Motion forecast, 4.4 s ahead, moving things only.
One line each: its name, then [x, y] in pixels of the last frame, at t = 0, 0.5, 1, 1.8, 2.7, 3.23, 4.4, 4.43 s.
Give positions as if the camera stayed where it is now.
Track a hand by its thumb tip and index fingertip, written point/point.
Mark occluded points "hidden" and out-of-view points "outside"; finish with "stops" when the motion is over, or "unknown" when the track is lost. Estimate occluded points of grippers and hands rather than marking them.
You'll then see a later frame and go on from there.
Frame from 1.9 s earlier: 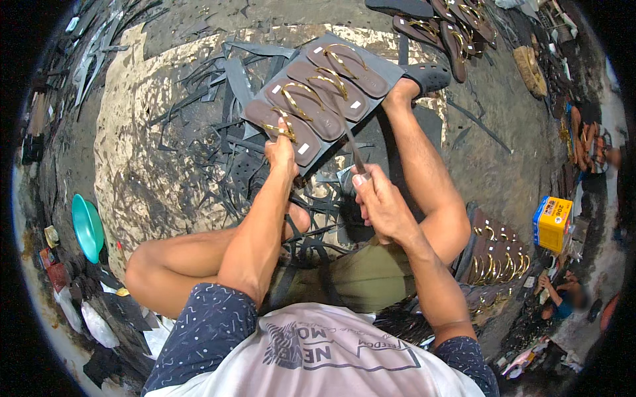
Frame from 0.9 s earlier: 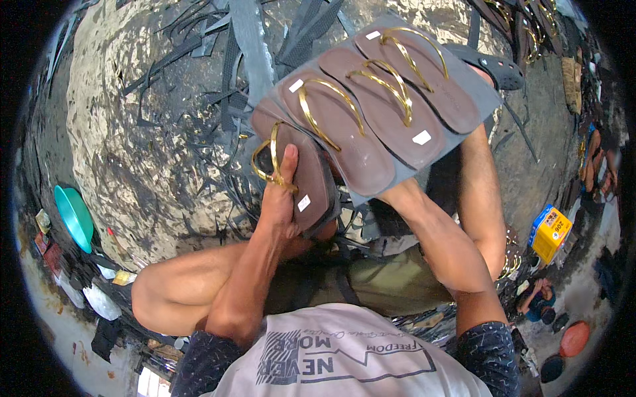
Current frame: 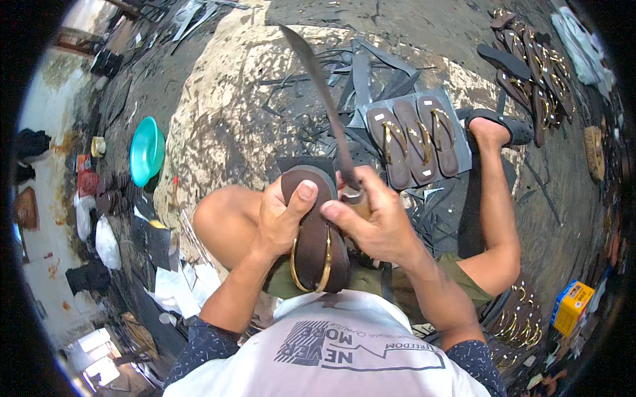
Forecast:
long knife with wooden handle: [330, 111] [290, 205] [268, 225] hidden [326, 205] hidden [281, 206] [294, 209]
brown flip-flop with gold straps: [316, 230] [296, 272] [296, 276] [336, 269] [275, 204] [276, 195] [299, 276] [299, 275]
left hand: [294, 180]/[315, 180] [284, 224]/[307, 218] [305, 250]/[315, 245] [261, 241]/[317, 236] [284, 211]/[290, 197] [289, 213]/[292, 195] [279, 236]/[288, 220] [282, 241]/[289, 221]
right hand: [329, 205]/[340, 181] [346, 232]/[338, 212] [339, 242]/[325, 218] [398, 221]/[381, 195] [321, 218]/[321, 198] [273, 156]/[278, 141] [305, 230]/[303, 206] [303, 230]/[300, 204]

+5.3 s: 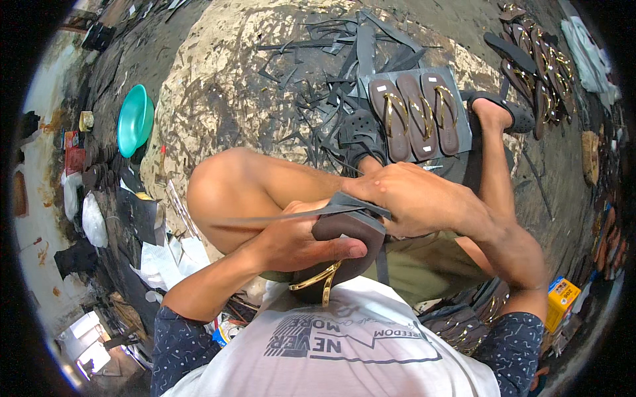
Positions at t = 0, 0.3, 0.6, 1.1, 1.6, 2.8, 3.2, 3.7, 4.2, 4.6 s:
long knife with wooden handle: [303, 213] [441, 101] [358, 185] [387, 115] [345, 144] [447, 171] [421, 172] [393, 126] [366, 88] [353, 93]
brown flip-flop with gold straps: [336, 253] [332, 168] [295, 166] [286, 163] [303, 136] hidden hidden hidden hidden hidden
brown flip-flop with gold straps: [391, 119] [391, 119] [391, 119] [391, 119] [391, 119] [382, 115] [382, 128] [379, 125] [337, 131] [324, 198]
grey rubber sheet with attached flip-flops: [427, 114] [427, 114] [427, 114] [427, 114] [427, 114] [421, 112] [431, 116] [432, 117] [424, 110] [406, 112]
left hand: [358, 249]/[361, 224] [192, 229]/[269, 144] [288, 160]/[316, 154] [277, 168]/[304, 152] [291, 146]/[304, 128] [395, 120]/[371, 126] [385, 118]/[384, 134] [383, 121]/[393, 139] [318, 141]/[330, 159] [315, 152]/[317, 151]
right hand: [370, 214]/[350, 199] [409, 181]/[414, 129] [372, 221]/[374, 195] [365, 157]/[367, 136] [353, 187]/[362, 164] [438, 182]/[435, 177] [423, 194]/[431, 195] [395, 138]/[400, 122] [361, 86]/[357, 102] [338, 188]/[345, 159]

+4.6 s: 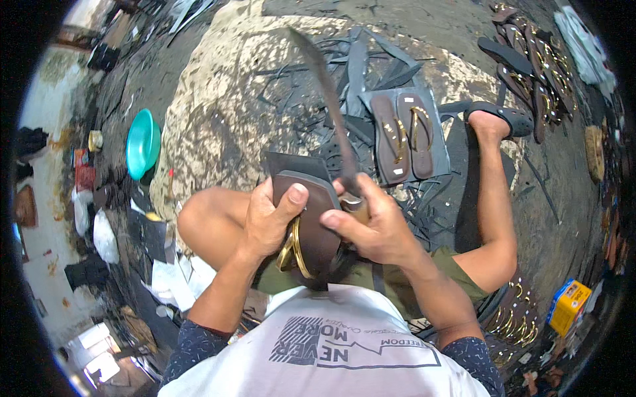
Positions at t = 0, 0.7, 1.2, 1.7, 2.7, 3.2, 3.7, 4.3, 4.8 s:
long knife with wooden handle: [338, 124] [280, 228] [446, 112] [364, 245] [300, 227] [258, 137] [299, 162] [266, 224] [336, 193]
brown flip-flop with gold straps: [310, 228] [311, 271] [306, 206] [279, 212] [280, 228] [298, 240] [280, 249] [282, 272] [310, 258]
left hand: [300, 186]/[308, 181] [329, 252]/[333, 231] [167, 239]/[242, 185] [240, 203]/[270, 191] [265, 231]/[281, 217] [277, 239]/[295, 228] [262, 204]/[284, 202] [285, 245]/[300, 241] [295, 234]/[318, 235]
right hand: [326, 218]/[335, 188] [345, 237]/[332, 216] [388, 196]/[399, 140] [370, 256]/[367, 236] [341, 247]/[329, 230] [254, 152]/[257, 136] [305, 224]/[313, 200] [324, 234]/[314, 215] [351, 209]/[320, 189]

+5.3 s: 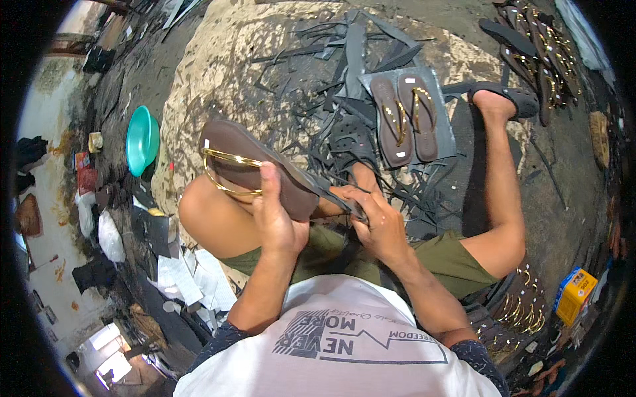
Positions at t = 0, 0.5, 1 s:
long knife with wooden handle: [326, 192] [335, 138] [538, 116]
brown flip-flop with gold straps: [258, 171] [279, 147] hidden
left hand: [255, 166]/[274, 159] [290, 158]/[308, 156] [390, 121]/[381, 118]
right hand: [352, 212]/[348, 190] [327, 169]/[329, 179] [508, 131]/[507, 121]

